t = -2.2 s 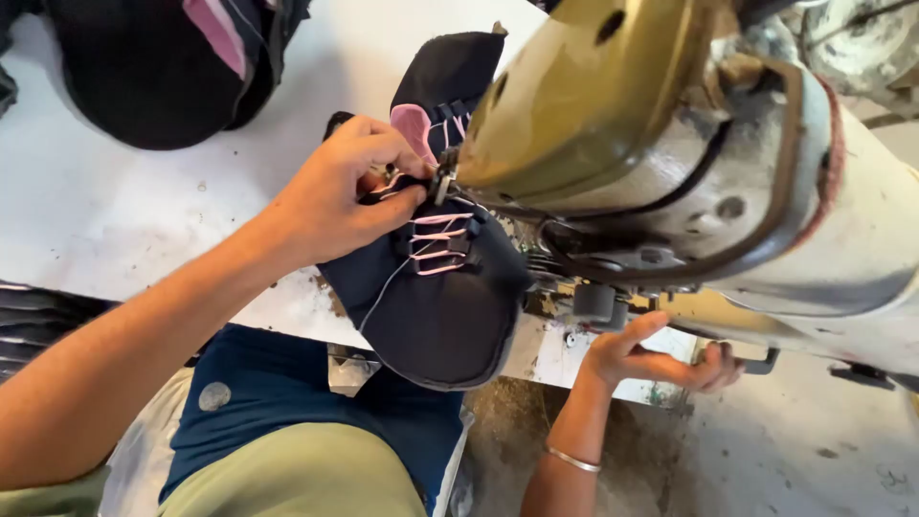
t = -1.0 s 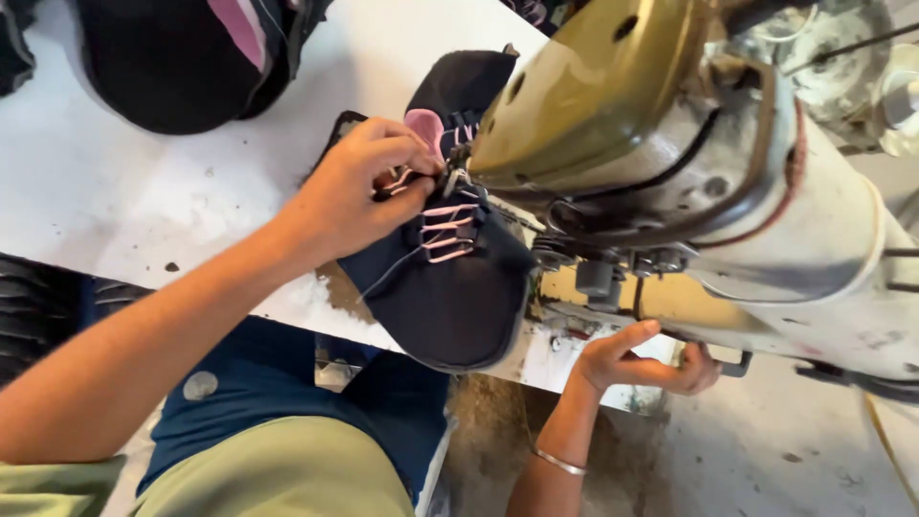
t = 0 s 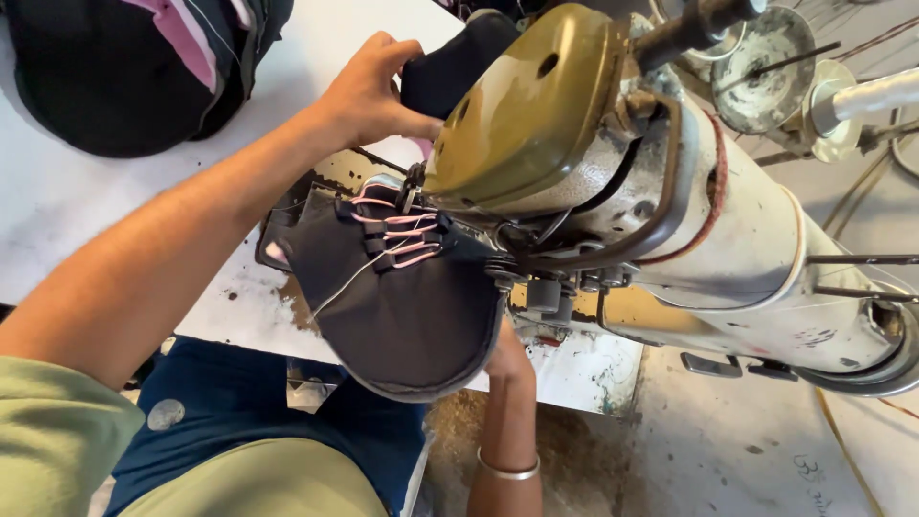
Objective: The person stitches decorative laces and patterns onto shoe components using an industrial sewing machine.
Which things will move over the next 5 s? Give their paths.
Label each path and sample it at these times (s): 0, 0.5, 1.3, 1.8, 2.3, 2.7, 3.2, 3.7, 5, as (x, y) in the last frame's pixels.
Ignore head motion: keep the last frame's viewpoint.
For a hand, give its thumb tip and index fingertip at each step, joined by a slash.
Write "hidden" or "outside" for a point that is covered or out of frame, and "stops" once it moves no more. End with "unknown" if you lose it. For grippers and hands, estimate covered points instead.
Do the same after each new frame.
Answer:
black shoe upper with pink laces: (402, 287) (414, 292) (460, 294) (401, 154) stops
black shoe upper with pink laces: hidden hidden hidden hidden outside (139, 247) (313, 357) (323, 415) (305, 393)
sewing machine handwheel: (887, 352) (887, 352) outside outside (911, 383) (888, 397) (858, 415) (858, 415) hidden
left hand: (440, 134)/(423, 73) (394, 273)/(345, 133) (411, 302)/(390, 281) (466, 265)/(457, 233) (14, 70)/outside (145, 286)/(148, 265) (266, 404)/(245, 366) (268, 472)/(299, 338) (296, 446)/(294, 383)
right hand: (461, 317)/(456, 310) (508, 328)/(513, 305) (886, 405)/(902, 375) outside/(906, 359) unknown

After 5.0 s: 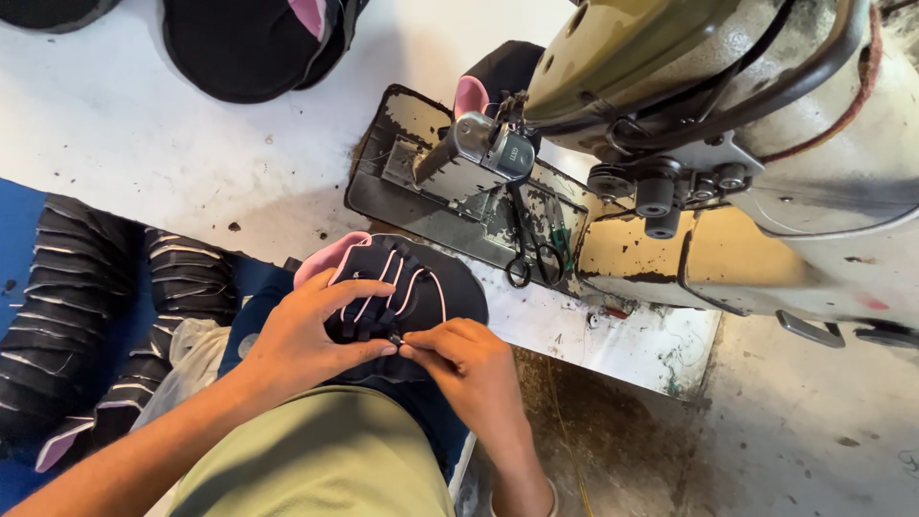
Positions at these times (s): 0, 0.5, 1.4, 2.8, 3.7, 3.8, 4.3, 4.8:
black shoe upper with pink laces: (395, 302) (403, 313) (391, 318) (394, 336) (405, 311) (405, 313) (411, 320) (452, 334)
left hand: (384, 350)/(387, 291) (371, 316)/(387, 268) (378, 347)/(389, 304) (370, 351)/(379, 285) (388, 370)/(395, 311) (387, 371)/(395, 309) (379, 335)/(396, 289) (415, 340)/(430, 284)
right hand: (409, 354)/(413, 337) (417, 331)/(424, 325) (432, 319)/(434, 310) (610, 282)/(584, 285) (411, 361)/(414, 348) (406, 365)/(408, 350) (400, 379)/(396, 353) (453, 385)/(433, 363)

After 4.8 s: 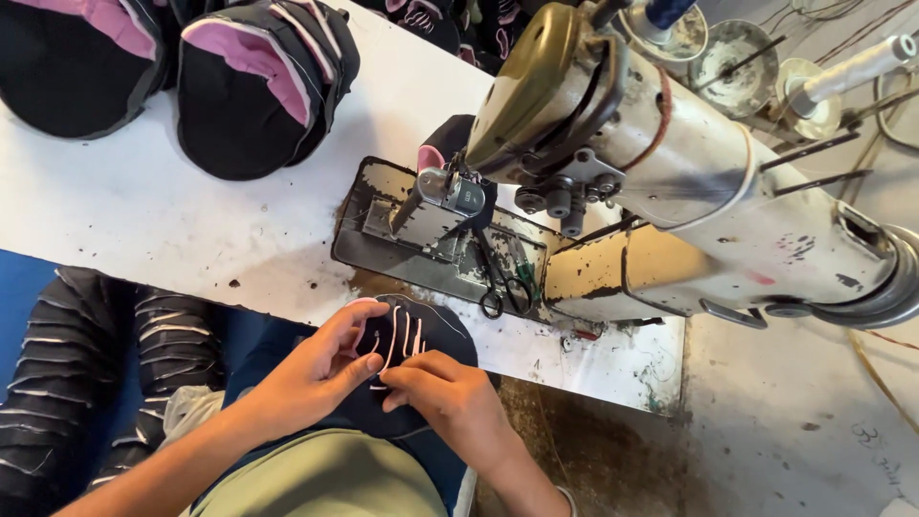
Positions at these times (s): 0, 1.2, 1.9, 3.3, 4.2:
black shoe upper with pink laces: (406, 352) (386, 381) (371, 367) (373, 375) (356, 400)
left hand: (376, 361)/(387, 313) (362, 362)/(368, 328) (352, 371)/(366, 339) (364, 366)/(358, 328) (358, 350)/(380, 324)
right hand: (409, 396)/(389, 374) (423, 353)/(415, 350) (391, 371)/(386, 363) (402, 344)/(407, 337) (393, 352)/(394, 337)

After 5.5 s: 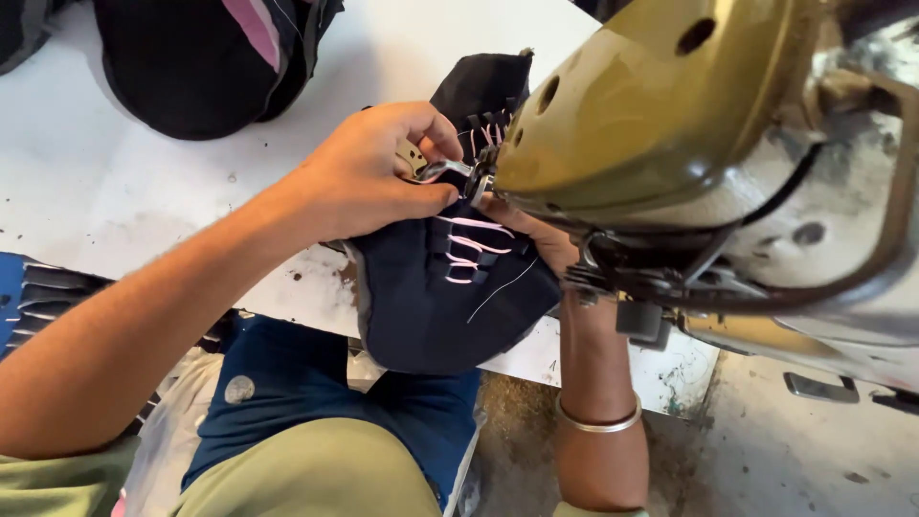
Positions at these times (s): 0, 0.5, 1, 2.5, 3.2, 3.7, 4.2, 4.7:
black shoe upper with pink laces: (481, 98) (481, 98) (481, 98) (481, 98) (496, 57) hidden hidden hidden
black shoe upper with pink laces: (448, 273) (441, 263) (445, 266) (439, 265) (442, 268) (442, 268) (470, 246) (510, 266)
left hand: (448, 200)/(446, 164) (445, 196)/(444, 168) (441, 195)/(443, 172) (438, 189)/(440, 175) (500, 101)/(489, 20) (478, 13)/outside (443, 227)/(420, 114) (470, 286)/(445, 250)
right hand: (487, 202)/(511, 158) (560, 248)/(574, 235) (737, 326)/(808, 361) (733, 338)/(766, 359) (538, 324)/(502, 328) (510, 292)/(504, 291) outside outside

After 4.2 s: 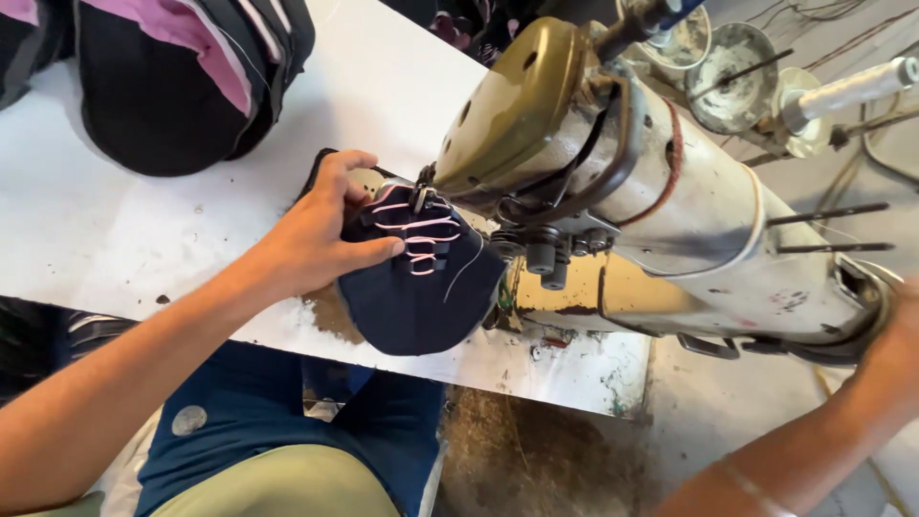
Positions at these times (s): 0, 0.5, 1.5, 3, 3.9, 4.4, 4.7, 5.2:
black shoe upper with pink laces: (419, 273) (454, 285) (403, 152) stops
black shoe upper with pink laces: hidden hidden (144, 63) (310, 361) (298, 434) (295, 403) (304, 397) (282, 384)
sewing machine handwheel: (866, 319) (894, 331) (863, 320) (854, 372) stops
left hand: (394, 251)/(371, 163) (419, 300)/(396, 271) (253, 111)/(184, 37) (278, 439)/(320, 390) (269, 472)/(280, 410) (292, 457)/(280, 392) (288, 421)/(288, 373) (267, 408)/(268, 344)
right hand: (914, 295)/(896, 302) (845, 377)/(865, 353) outside/(888, 309) (390, 341)/(389, 347) (334, 461)/(329, 444) (317, 456)/(318, 440) (304, 454)/(304, 431) (544, 313)/(535, 322)

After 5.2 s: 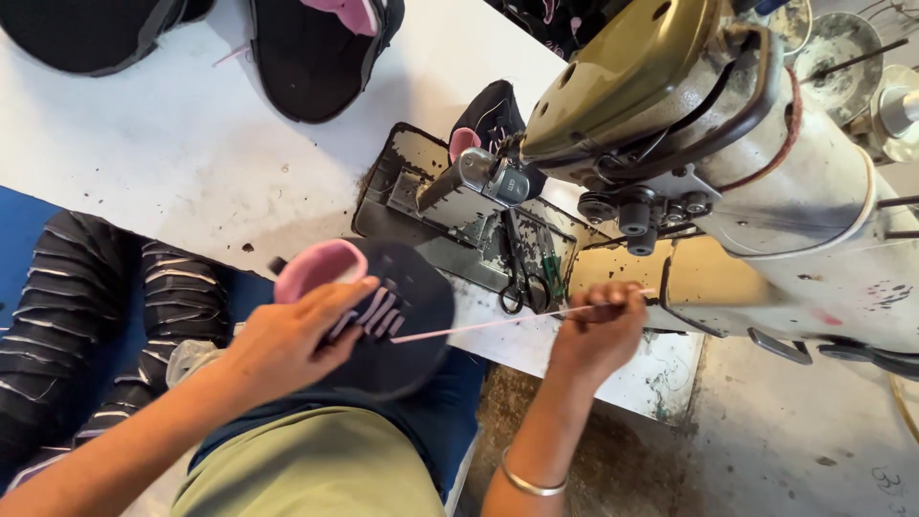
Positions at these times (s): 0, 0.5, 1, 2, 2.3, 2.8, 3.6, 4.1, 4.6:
black shoe upper with pink laces: (370, 316) (385, 279) (379, 270) (386, 290) (406, 283) (410, 266) (411, 269) (412, 279) (424, 334)
left hand: (355, 336)/(367, 275) (376, 303)/(387, 252) (394, 287)/(394, 266) (404, 298)/(410, 275) (413, 320)/(434, 264) (389, 284)/(401, 261) (394, 323)/(409, 275) (399, 286)/(408, 242) (394, 309)/(399, 255)
right hand: (615, 284)/(607, 290) (430, 279)/(428, 273) (427, 282)/(431, 276) (426, 291)/(436, 270) (452, 278)/(457, 272) (461, 317)/(463, 313) (413, 328)/(417, 312) (410, 311)/(420, 302) (533, 275)/(524, 272)

